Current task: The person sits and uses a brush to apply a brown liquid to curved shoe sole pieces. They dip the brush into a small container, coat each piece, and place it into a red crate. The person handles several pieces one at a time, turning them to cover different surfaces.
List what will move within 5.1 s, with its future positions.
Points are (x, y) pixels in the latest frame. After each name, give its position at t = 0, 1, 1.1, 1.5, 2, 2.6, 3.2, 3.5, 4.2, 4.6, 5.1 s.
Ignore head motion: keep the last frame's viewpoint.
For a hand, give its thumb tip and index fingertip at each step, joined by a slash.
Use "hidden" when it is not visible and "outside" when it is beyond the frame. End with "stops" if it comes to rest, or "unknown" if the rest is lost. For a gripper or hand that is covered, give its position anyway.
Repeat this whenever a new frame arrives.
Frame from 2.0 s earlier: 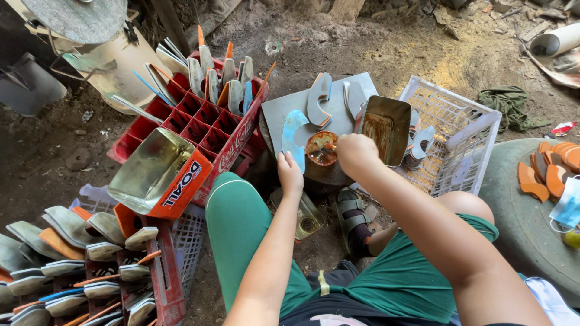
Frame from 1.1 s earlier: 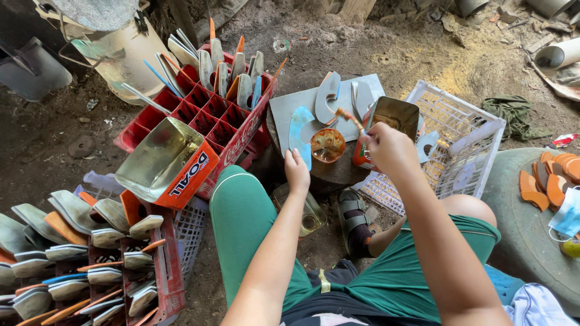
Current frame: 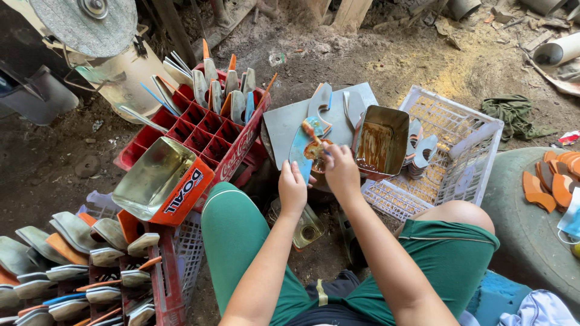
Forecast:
blue curved sole piece: (300, 147) (285, 142) (289, 145) (304, 152) (299, 148) (299, 145) (298, 140) (294, 137) (287, 141) (298, 146) (287, 139)
small glue brush: (319, 143) (337, 164) (332, 167) (330, 152) (327, 154) (335, 154) (322, 148) (335, 144) (329, 150) (320, 146) (322, 154)
left hand: (293, 161)/(299, 168) (278, 157)/(285, 162) (282, 158)/(288, 161) (296, 162)/(298, 166) (290, 159)/(295, 162) (290, 160)/(295, 161) (291, 159)/(292, 159) (288, 159)/(289, 157) (282, 159)/(282, 156) (291, 162)/(289, 157) (281, 159)/(278, 149)
right hand: (324, 158)/(323, 148) (344, 167)/(333, 164) (338, 174)/(331, 169) (332, 164)/(332, 154) (332, 166)/(334, 155) (331, 160)/(333, 152) (322, 161)/(326, 151) (331, 156)/(334, 150) (328, 161)/(332, 151) (324, 159)/(325, 148) (322, 166)/(326, 157)

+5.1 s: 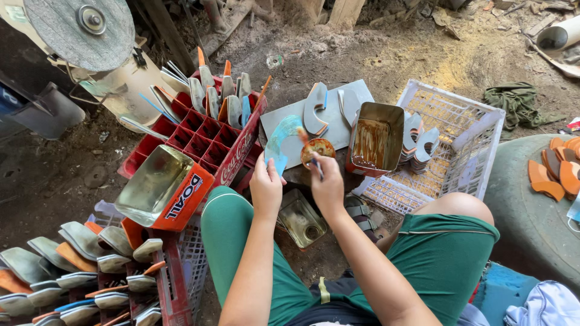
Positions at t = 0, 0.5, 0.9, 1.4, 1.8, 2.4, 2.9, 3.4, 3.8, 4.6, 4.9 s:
blue curved sole piece: (276, 142) (272, 144) (284, 139) (306, 183) (306, 181) (311, 155) (303, 153) (300, 156) (296, 154) (296, 154) (290, 153)
small glue brush: (313, 155) (325, 148) (370, 128) (322, 126) (314, 129) (342, 130) (318, 174) (330, 153) (309, 159) stops
left hand: (272, 162)/(269, 152) (272, 158)/(264, 153) (271, 155)/(266, 142) (296, 164)/(295, 148) (298, 153)/(291, 132) (305, 183)/(300, 166) (295, 181)/(290, 172) (293, 182)/(288, 170) (291, 180)/(284, 171) (290, 180)/(284, 171) (286, 178)/(279, 169)
right hand: (313, 167)/(317, 158) (323, 156)/(325, 152) (368, 140)/(355, 142) (315, 155)/(317, 152) (308, 157)/(312, 154) (324, 147)/(326, 149) (330, 180)/(328, 169) (332, 169)/(331, 161) (318, 168)/(316, 160) stops

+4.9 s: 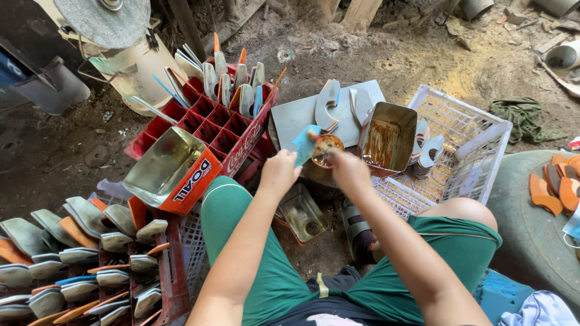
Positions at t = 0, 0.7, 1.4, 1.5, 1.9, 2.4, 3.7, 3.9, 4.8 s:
blue curved sole piece: (305, 145) (295, 134) (306, 145) (305, 146) (305, 146) (301, 144) (296, 160) (296, 146) (302, 155)
small glue brush: (325, 148) (333, 154) (325, 157) (325, 154) (338, 158) (342, 152) (322, 128) (338, 147) (329, 150)
small round glue cup: (327, 150) (327, 150) (327, 150) (327, 150) (327, 150) (332, 166) (325, 169) stops
left hand: (299, 169)/(293, 160) (302, 156)/(291, 146) (312, 156)/(309, 150) (310, 155)/(309, 150) (309, 153)/(309, 149) (304, 151)/(307, 148) (298, 157)/(302, 160) (301, 147)/(303, 145) (293, 156)/(307, 159)
right hand: (331, 160)/(329, 153) (341, 159)/(342, 149) (325, 158)/(330, 164) (327, 154)/(330, 161) (339, 162)/(345, 165) (346, 158)/(352, 158) (323, 139)/(325, 138) (339, 159)/(338, 159) (332, 158)/(337, 154)

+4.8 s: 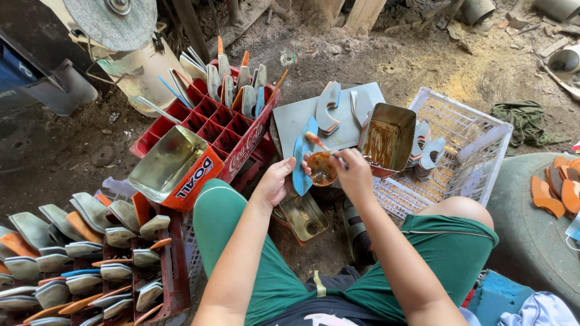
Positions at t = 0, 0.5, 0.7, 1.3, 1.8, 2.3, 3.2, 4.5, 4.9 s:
blue curved sole piece: (302, 156) (302, 158) (304, 159) (299, 154) (304, 154) (307, 157) (293, 156) (294, 148) (315, 155)
small glue brush: (328, 151) (318, 159) (327, 148) (328, 159) (343, 149) (331, 146) (338, 174) (344, 162) (342, 146)
left hand: (292, 157)/(306, 159) (294, 156)/(307, 159) (293, 157)/(307, 162) (290, 152)/(303, 157) (295, 156)/(307, 160) (298, 156)/(312, 158) (288, 158)/(298, 156) (291, 152)/(300, 147) (304, 156)/(318, 158)
right hand: (330, 159)/(335, 155) (329, 161)/(334, 156) (328, 159)/(333, 155) (334, 164)/(338, 158) (340, 160)/(344, 155) (332, 154)/(338, 154) (340, 180)/(347, 179) (348, 167)/(353, 164) (340, 156)/(345, 151)

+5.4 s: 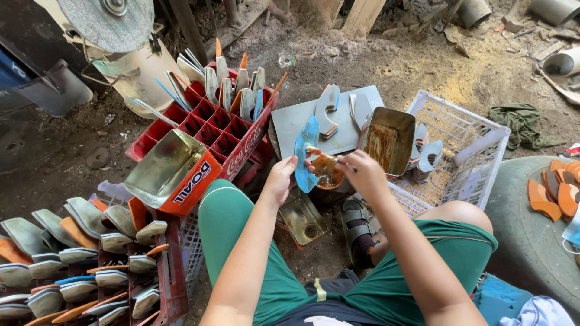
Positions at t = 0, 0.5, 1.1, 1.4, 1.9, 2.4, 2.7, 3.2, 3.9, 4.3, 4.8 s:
blue curved sole piece: (304, 154) (308, 156) (303, 151) (294, 148) (293, 150) (299, 151) (296, 157) (268, 136) (263, 134) (224, 111) (121, 86)
small glue brush: (333, 159) (340, 151) (328, 135) (324, 154) (314, 159) (314, 157) (326, 149) (334, 177) (323, 168) (320, 172) (315, 170)
left hand: (295, 156)/(308, 158) (298, 157)/(311, 159) (293, 154)/(307, 153) (285, 152)/(300, 149) (284, 153)/(297, 155) (287, 153)/(301, 156) (286, 155)/(299, 155) (265, 153)/(269, 151) (271, 161)/(252, 137) (231, 140)/(211, 125) (134, 120)/(107, 106)
right hand: (339, 164)/(342, 157) (341, 159)/(346, 155) (327, 146)/(333, 144) (324, 164)/(330, 160) (317, 166)/(322, 162) (319, 164)/(324, 159) (327, 155)/(331, 153) (339, 183)/(344, 175) (327, 174)/(336, 171) (326, 183)/(330, 175) (328, 181)/(329, 172)

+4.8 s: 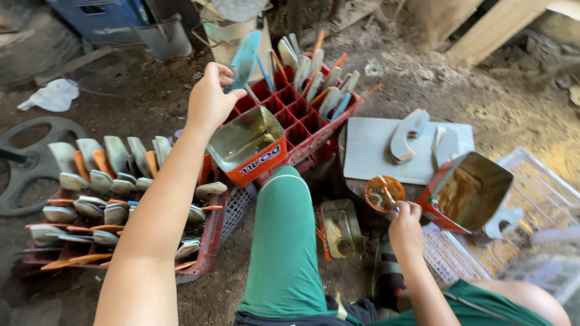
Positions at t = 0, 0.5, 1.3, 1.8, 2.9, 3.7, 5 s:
blue curved sole piece: (245, 62) (244, 62) (255, 72) (265, 80) (260, 78) (265, 71) (265, 71)
small glue brush: (390, 197) (387, 188) hidden hidden hidden (393, 184) (411, 210)
small round glue cup: (384, 194) (384, 194) (384, 194) (384, 194) (384, 194) (384, 194) (406, 193)
left hand: (242, 94)/(225, 76) (247, 74)/(247, 70) (265, 86)/(258, 82) (272, 99)/(261, 92) (257, 81)/(247, 62) (258, 81)/(256, 55) (389, 206)/(378, 183)
right hand: (392, 210)/(397, 202) (389, 210)/(396, 202) (323, 114)/(326, 102) (257, 53)/(259, 47) (258, 64)/(258, 58) (363, 98)/(364, 91) (413, 229)/(416, 218)

